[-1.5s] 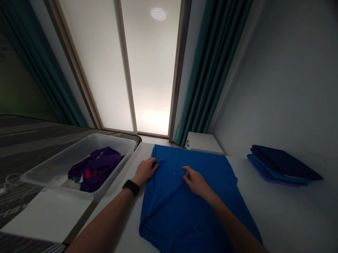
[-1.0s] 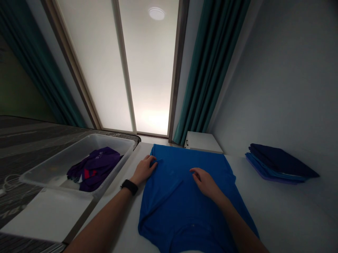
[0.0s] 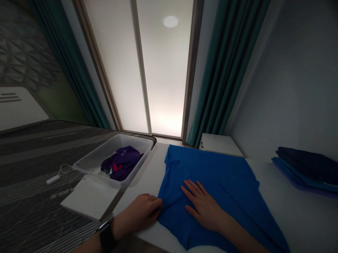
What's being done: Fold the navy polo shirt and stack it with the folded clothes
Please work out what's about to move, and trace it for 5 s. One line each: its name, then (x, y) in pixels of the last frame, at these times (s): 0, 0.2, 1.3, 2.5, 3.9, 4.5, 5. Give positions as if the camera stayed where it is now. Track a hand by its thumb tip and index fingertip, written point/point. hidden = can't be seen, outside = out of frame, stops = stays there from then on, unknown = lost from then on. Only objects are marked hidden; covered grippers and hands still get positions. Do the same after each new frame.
left hand: (158, 211)/(158, 214) (155, 212)/(155, 215) (157, 207)/(156, 209) (166, 164)/(171, 161) (165, 163)/(166, 160) stops
right hand: (186, 207)/(180, 187) (188, 202)/(183, 184) (177, 172)/(173, 166) (192, 176)/(187, 170) (214, 167)/(210, 165) (193, 176)/(193, 178) (194, 176)/(195, 181)

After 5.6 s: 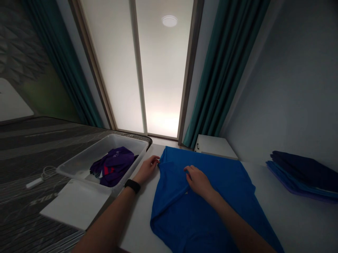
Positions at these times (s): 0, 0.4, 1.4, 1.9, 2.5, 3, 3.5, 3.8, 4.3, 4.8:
blue T-shirt: (206, 199) (205, 195) (205, 195) (205, 195) (205, 193) (205, 194) (204, 191) (203, 187) stops
left hand: (157, 162)/(160, 160) (157, 165)/(162, 162) (158, 164)/(162, 164) (156, 164)/(160, 164) (175, 186)/(172, 170) (173, 184)/(170, 172) (160, 155)/(160, 158) (163, 157)/(160, 159) (159, 156)/(159, 159) (159, 156)/(160, 156)
right hand: (187, 174)/(183, 172) (171, 162)/(168, 160) (173, 166)/(170, 159) (175, 167)/(172, 160) (183, 171)/(179, 165) (170, 171)/(166, 164) (170, 171)/(166, 163) (170, 156)/(166, 153) (169, 153)/(167, 149) (165, 153)/(164, 148)

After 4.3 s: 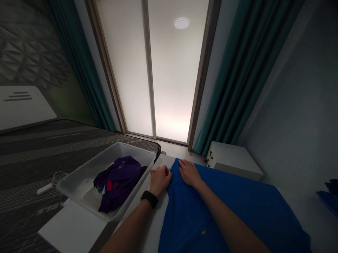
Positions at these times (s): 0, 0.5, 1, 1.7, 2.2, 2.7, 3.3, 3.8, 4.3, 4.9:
blue T-shirt: (226, 219) (226, 217) (227, 219) (227, 224) (230, 233) (230, 235) (229, 238) stops
left hand: (169, 172)/(169, 175) (169, 171)/(170, 171) (168, 173)/(169, 169) (166, 177)/(169, 177) (169, 183)/(169, 184) (169, 182)/(167, 184) (167, 178)/(169, 182) (167, 185)/(169, 185) (169, 184)/(169, 185) (171, 184)/(171, 184)
right hand: (180, 168)/(178, 161) (176, 167)/(175, 160) (177, 166)/(176, 159) (179, 184)/(173, 175) (165, 227)/(164, 199) (170, 224)/(171, 197) (215, 202)/(215, 209) (207, 210)/(210, 217) stops

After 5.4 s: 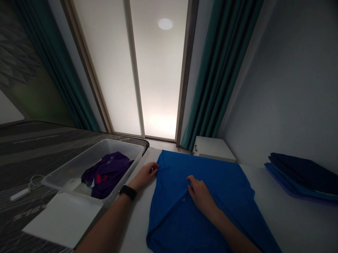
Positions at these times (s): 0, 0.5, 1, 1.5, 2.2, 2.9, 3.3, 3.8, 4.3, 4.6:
blue T-shirt: (202, 203) (202, 204) (203, 205) (203, 204) (205, 207) (206, 208) (204, 210) (207, 212) stops
left hand: (158, 170)/(159, 169) (158, 170)/(160, 169) (158, 170)/(159, 170) (157, 169)/(159, 170) (168, 223)/(176, 197) (166, 218)/(176, 198) (165, 212)/(175, 198) (156, 233)/(158, 225) (147, 225)/(147, 231) (147, 224)/(142, 232)
right hand: (190, 185)/(186, 183) (208, 173)/(203, 173) (190, 185)/(190, 189) (190, 183)/(190, 188) (195, 192)/(187, 185) (222, 196)/(209, 189) (228, 209)/(216, 198) (184, 238)/(173, 221) (178, 250)/(168, 225) (180, 250)/(168, 226)

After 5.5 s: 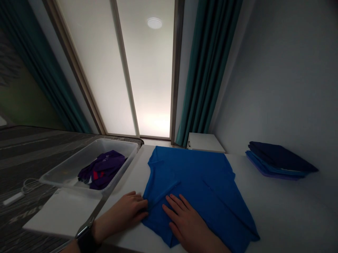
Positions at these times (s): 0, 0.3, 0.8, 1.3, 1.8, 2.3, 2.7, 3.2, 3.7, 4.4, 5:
left hand: (147, 211)/(144, 214) (154, 168)/(157, 167) (155, 164)/(158, 161) (154, 164)/(153, 166) (150, 163)/(151, 164) (152, 161)/(152, 163) (153, 162)/(154, 161) (152, 166)/(154, 166) (151, 166)/(153, 165) (152, 168)/(153, 165) (151, 170)/(153, 166)
right hand: (170, 223)/(161, 207) (170, 223)/(161, 207) (150, 228)/(144, 214) (146, 236)/(140, 214) (146, 235)/(139, 215) (147, 235)/(140, 217) (146, 235)/(140, 215) (148, 233)/(141, 217) (163, 205)/(156, 197) (177, 171)/(179, 176) (178, 173)/(178, 176)

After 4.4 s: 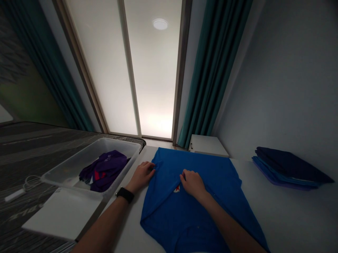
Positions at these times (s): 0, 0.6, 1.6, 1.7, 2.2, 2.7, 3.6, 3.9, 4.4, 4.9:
blue T-shirt: (195, 198) (196, 198) (196, 191) (196, 191) (196, 192) stops
left hand: (155, 170)/(156, 168) (154, 172)/(156, 168) (157, 192)/(155, 171) (155, 199)/(154, 175) (153, 206)/(154, 179) (156, 217)/(159, 182) (153, 180)/(155, 168) (159, 193)/(162, 175) (159, 208)/(160, 181) (157, 207)/(159, 182)
right hand: (181, 175)/(182, 180) (182, 177)/(182, 180) (155, 180)/(152, 170) (156, 177)/(153, 168) (156, 176)/(154, 166) (157, 177)/(157, 165) (157, 208)/(152, 186) (166, 196)/(163, 181) (161, 186)/(161, 173) (165, 186)/(166, 172)

